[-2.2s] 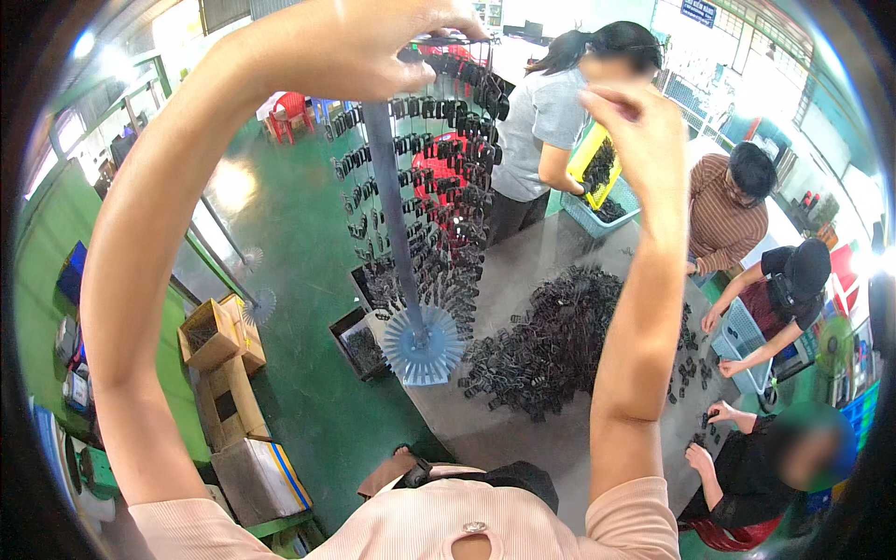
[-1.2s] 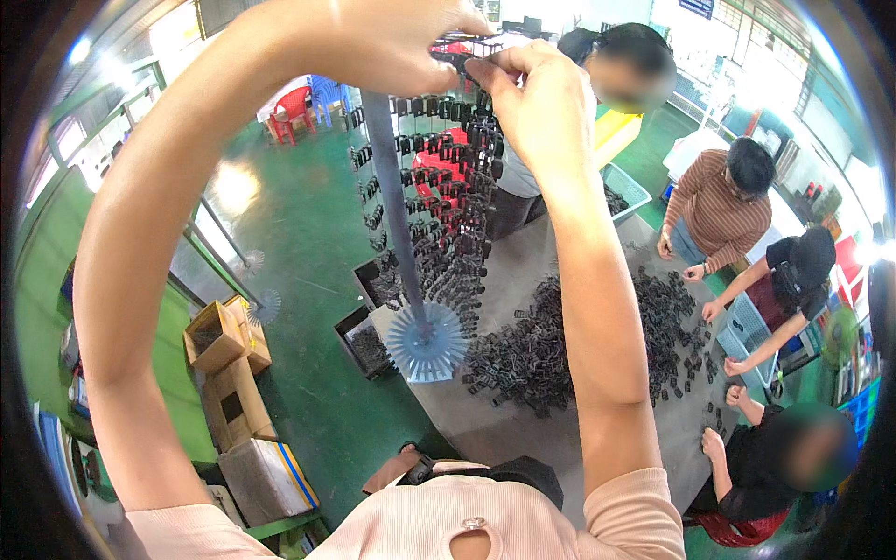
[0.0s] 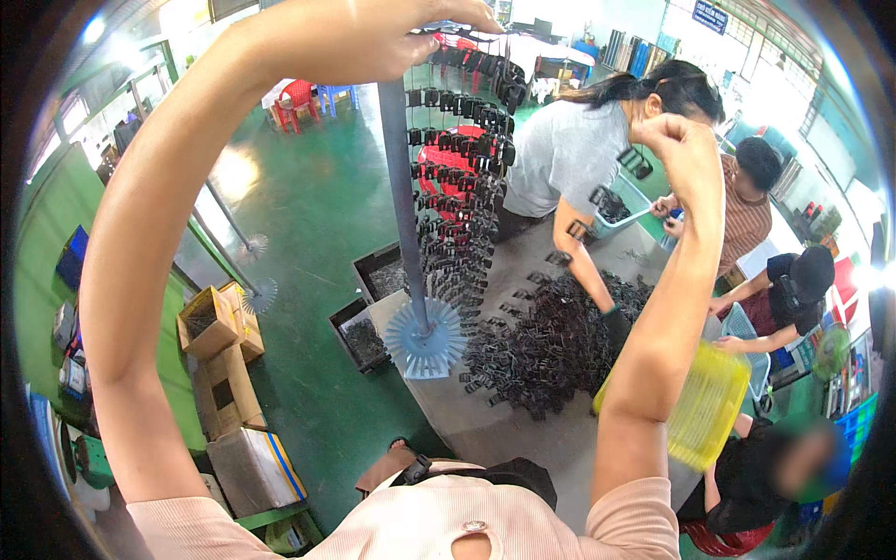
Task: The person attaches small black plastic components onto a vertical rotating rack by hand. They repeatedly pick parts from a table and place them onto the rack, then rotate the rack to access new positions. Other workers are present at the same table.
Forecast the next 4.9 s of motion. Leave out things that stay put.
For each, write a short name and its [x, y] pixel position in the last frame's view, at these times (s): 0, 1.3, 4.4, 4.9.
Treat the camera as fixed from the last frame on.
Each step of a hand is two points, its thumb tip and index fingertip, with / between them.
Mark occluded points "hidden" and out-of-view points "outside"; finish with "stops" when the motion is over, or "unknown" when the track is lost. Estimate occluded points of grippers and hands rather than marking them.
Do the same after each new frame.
pile of black plastic buckles: [549, 347] [549, 347] [549, 347] [600, 328]
left hand: [424, 40]/[484, 21] [472, 53]/[493, 40] unknown
right hand: [632, 131]/[634, 131] [550, 73]/[556, 71] [466, 377]/[463, 352] [534, 429]/[523, 425]

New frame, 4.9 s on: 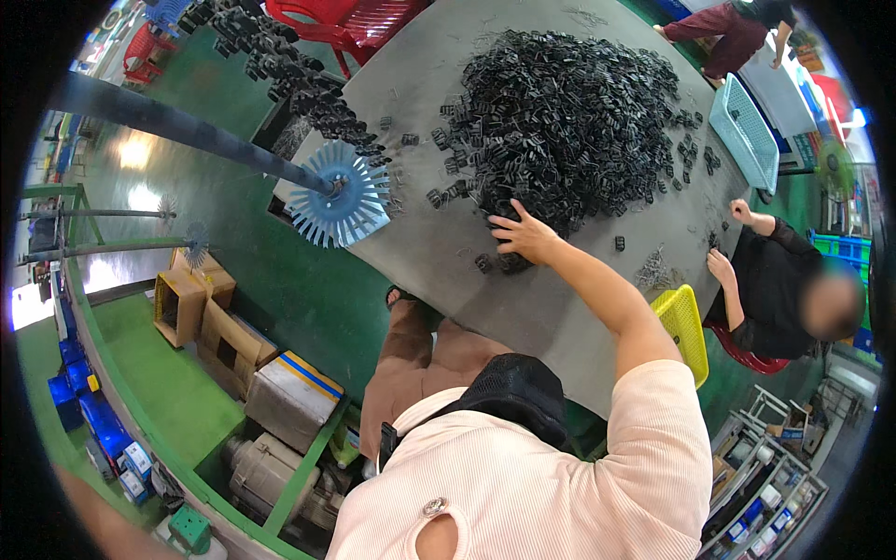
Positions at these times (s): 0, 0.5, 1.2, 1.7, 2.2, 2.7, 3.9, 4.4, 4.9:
pile of black plastic buckles: [563, 129] [584, 139] outside stops
wire strand of black buckles: hidden hidden hidden hidden hidden hidden hidden [107, 78] outside
right hand: [518, 251]/[503, 248] [565, 243]/[552, 231] unknown

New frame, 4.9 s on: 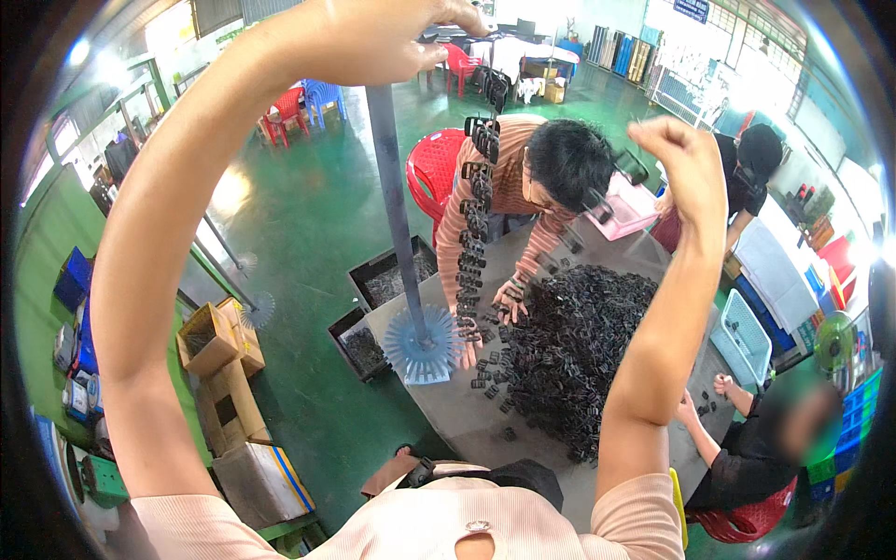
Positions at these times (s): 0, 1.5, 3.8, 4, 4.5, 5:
dark metal rack with blue slotted disc: [395, 210] [391, 208] [291, 257] [239, 241] [216, 183] [251, 116]
left hand: [430, 53]/[472, 28] [419, 47]/[459, 43] [145, 184]/[179, 147] [130, 184]/[158, 153] [163, 136]/[184, 118] [226, 77]/[245, 67]
right hand: [635, 133]/[632, 136] [515, 54]/[521, 50] [280, 180]/[300, 187] [230, 161]/[244, 167] [215, 136]/[225, 143] [257, 86]/[263, 93]

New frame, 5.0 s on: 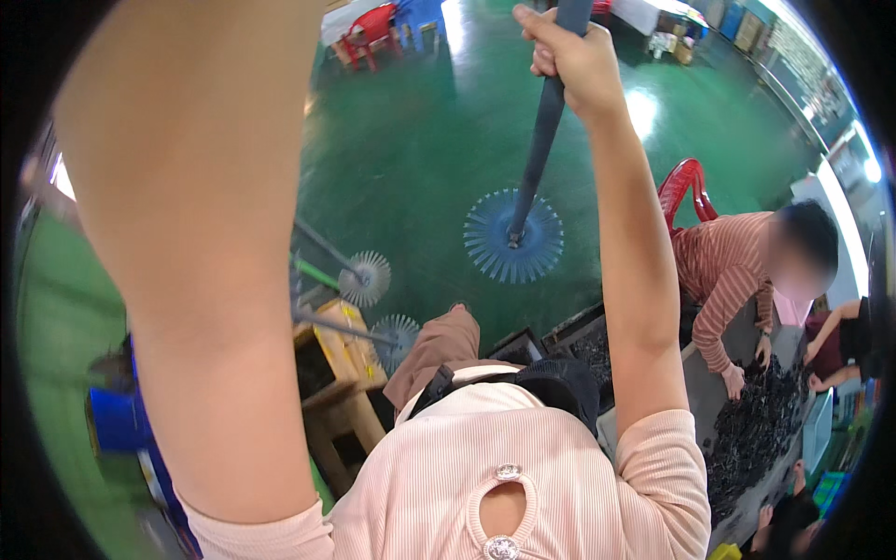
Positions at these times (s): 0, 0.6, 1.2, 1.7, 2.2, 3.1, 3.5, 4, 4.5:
dark metal rack with blue slotted disc: [546, 126] outside outside outside outside [533, 13] outside outside outside
grey metal rack with silver slotted discs: [336, 326] [336, 326] [336, 326] [336, 326] [336, 326] [329, 182] [505, 117] [561, 58] [564, 35]
left hand: outside outside outside outside outside [543, 14]/[537, 15] outside outside outside
right hand: [523, 11]/[535, 36] [527, 11]/[533, 24] [496, 15]/[502, 21] [520, 30]/[513, 27] outside outside outside outside outside

